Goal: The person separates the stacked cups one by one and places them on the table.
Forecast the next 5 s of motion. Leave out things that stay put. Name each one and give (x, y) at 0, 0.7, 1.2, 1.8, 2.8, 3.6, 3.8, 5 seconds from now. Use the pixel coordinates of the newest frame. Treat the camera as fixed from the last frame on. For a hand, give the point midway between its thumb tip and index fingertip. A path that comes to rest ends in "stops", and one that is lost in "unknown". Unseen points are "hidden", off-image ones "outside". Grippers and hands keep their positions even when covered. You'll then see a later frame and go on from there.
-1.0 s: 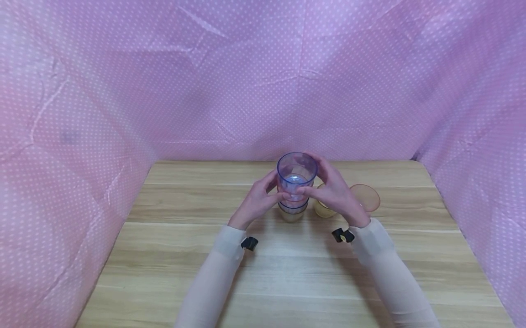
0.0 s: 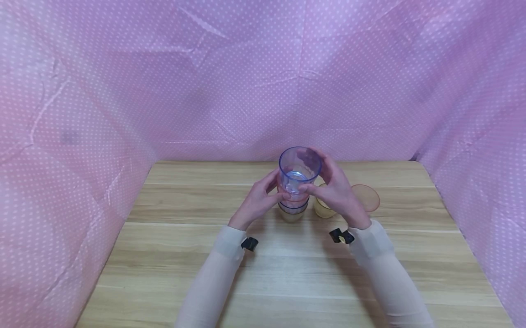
blue translucent plastic cup: (299, 170) (302, 168) (307, 166) (320, 168) (354, 177) (379, 182) (386, 183) (406, 188)
right hand: (301, 168) (306, 164) (311, 163) (325, 166) (360, 177) (386, 183) (392, 185) (415, 188)

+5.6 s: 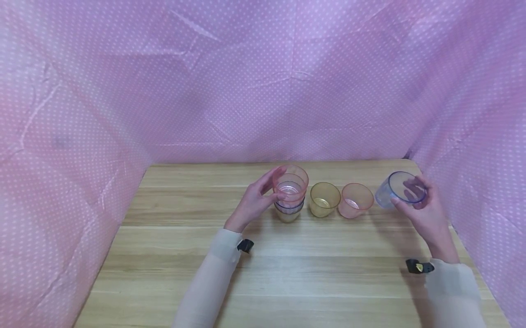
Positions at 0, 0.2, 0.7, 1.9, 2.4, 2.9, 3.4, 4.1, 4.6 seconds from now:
blue translucent plastic cup: (401, 190) (399, 192) (395, 197) (390, 200) stops
right hand: (406, 190) (405, 192) (400, 196) (396, 199) (408, 193) (398, 185) (357, 183) (303, 180) (295, 182)

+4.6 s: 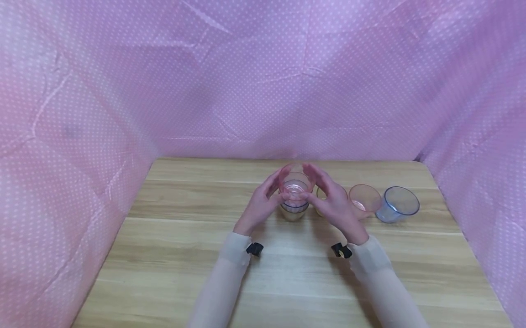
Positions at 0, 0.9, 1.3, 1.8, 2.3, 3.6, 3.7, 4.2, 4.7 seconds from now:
pink translucent plastic cup: (296, 182) (296, 182) (296, 181) (296, 181) (296, 181) (304, 177) (305, 176) (311, 177) (328, 179)
right hand: (303, 181) (297, 180) (297, 181) (298, 182) (298, 182) (307, 175) (307, 175) (313, 176) (330, 181)

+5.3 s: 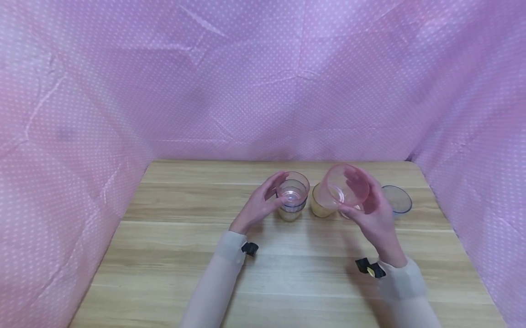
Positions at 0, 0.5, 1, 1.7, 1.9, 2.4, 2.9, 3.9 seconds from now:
pink translucent plastic cup: (344, 188) (358, 194) (372, 201) (385, 208) (390, 211) (396, 218) (402, 225) (406, 233)
right hand: (345, 190) (359, 197) (375, 204) (392, 213) (397, 215) (401, 222) (406, 228) (413, 234)

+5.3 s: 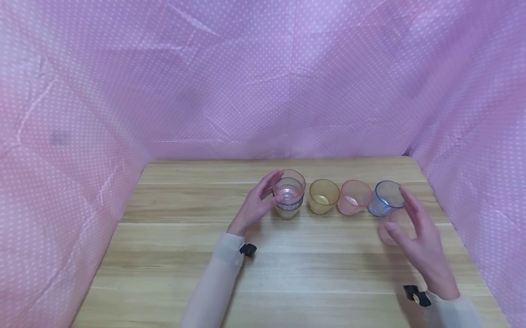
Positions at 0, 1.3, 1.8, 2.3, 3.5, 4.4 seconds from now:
left hand: (280, 184) (277, 186) (275, 188) (277, 193) stops
right hand: (397, 209) (297, 188) (291, 186) (289, 188) stops

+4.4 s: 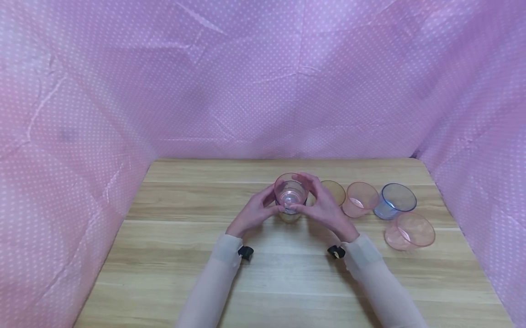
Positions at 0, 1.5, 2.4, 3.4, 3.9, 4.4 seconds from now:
pink translucent plastic cup: (291, 190) (292, 188) (301, 187) (334, 190) (349, 195) (358, 202)
right hand: (292, 192) (294, 189) (303, 186) (337, 192) (351, 197) (362, 205)

